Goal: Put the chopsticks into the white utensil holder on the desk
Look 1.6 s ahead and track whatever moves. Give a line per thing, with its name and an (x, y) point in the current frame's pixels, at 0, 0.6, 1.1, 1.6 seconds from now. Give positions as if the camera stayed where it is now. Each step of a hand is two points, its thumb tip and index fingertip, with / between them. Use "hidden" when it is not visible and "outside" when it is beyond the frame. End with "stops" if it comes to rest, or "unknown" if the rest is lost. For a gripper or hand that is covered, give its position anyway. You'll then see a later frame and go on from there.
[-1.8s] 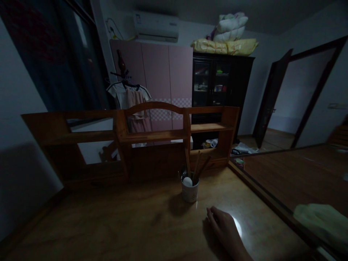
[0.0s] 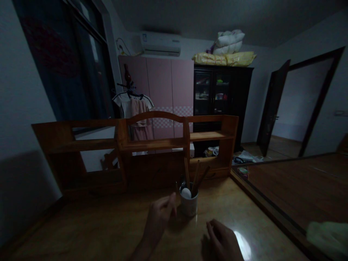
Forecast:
white perforated utensil holder: (189, 203) (184, 197) (179, 209) (178, 208)
bunch of chopsticks and spoons: (191, 183) (185, 180) (176, 185) (167, 189)
left hand: (174, 194)/(175, 216) (166, 205)/(164, 191) (168, 209)/(166, 199) (167, 210)/(169, 201)
right hand: (209, 224)/(207, 232) (183, 212)/(184, 189) unknown

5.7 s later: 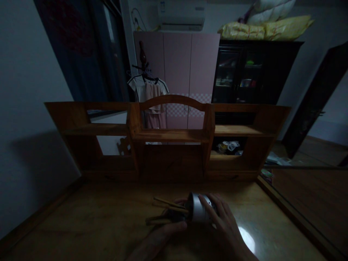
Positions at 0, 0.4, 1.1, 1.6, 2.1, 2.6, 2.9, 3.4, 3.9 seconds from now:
white perforated utensil holder: (201, 208) (201, 208) (204, 206) (204, 206) (203, 207) (205, 205) (208, 201) (212, 198) (213, 195)
bunch of chopsticks and spoons: (172, 212) hidden hidden (173, 206) (174, 207) (173, 204) (172, 203) (171, 201) hidden
right hand: (214, 216)/(202, 198) (213, 215)/(201, 199) (214, 213)/(203, 197) (214, 212)/(202, 198) (215, 213)/(202, 199) (216, 212)/(204, 197) (219, 209)/(208, 193) (223, 206)/(213, 188) (224, 205)/(216, 186)

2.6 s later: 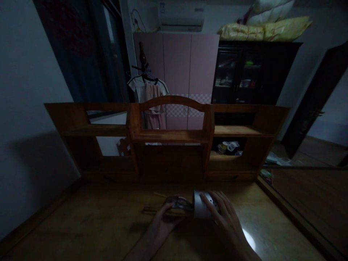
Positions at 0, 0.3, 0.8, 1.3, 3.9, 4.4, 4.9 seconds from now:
white perforated utensil holder: (205, 205) (208, 201) (212, 198) (213, 196) (209, 207) stops
bunch of chopsticks and spoons: (173, 205) (172, 203) (171, 201) hidden (92, 227) stops
left hand: (174, 203)/(177, 196) (169, 202)/(170, 196) (163, 200)/(163, 196) unknown
right hand: (217, 212)/(204, 198) (219, 210)/(208, 194) (223, 206)/(213, 188) (225, 205)/(216, 186) (220, 218)/(210, 196) stops

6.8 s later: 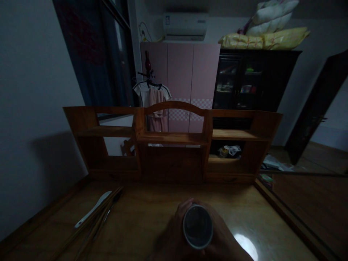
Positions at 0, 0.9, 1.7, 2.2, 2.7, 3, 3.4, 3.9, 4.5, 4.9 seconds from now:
white perforated utensil holder: (197, 226) (195, 218) (191, 211) (188, 210) (186, 209) (186, 208) (186, 208) (188, 210) (186, 208) (185, 206)
left hand: (204, 258)/(190, 205) (187, 213)/(193, 207) (188, 211)/(187, 202) (187, 209)/(180, 197) (186, 207)/(181, 197) (185, 206)/(180, 197) (185, 206)/(180, 197) (187, 209)/(180, 197) (186, 206)/(182, 199) (183, 204)/(182, 200)
right hand: (195, 239)/(193, 207) (207, 219)/(201, 207) (204, 216)/(202, 203) (198, 230)/(194, 210) (199, 231)/(194, 214) (200, 230)/(193, 215) (200, 230)/(193, 214) (201, 229)/(194, 211) (200, 230)/(193, 213) (199, 231)/(192, 214)

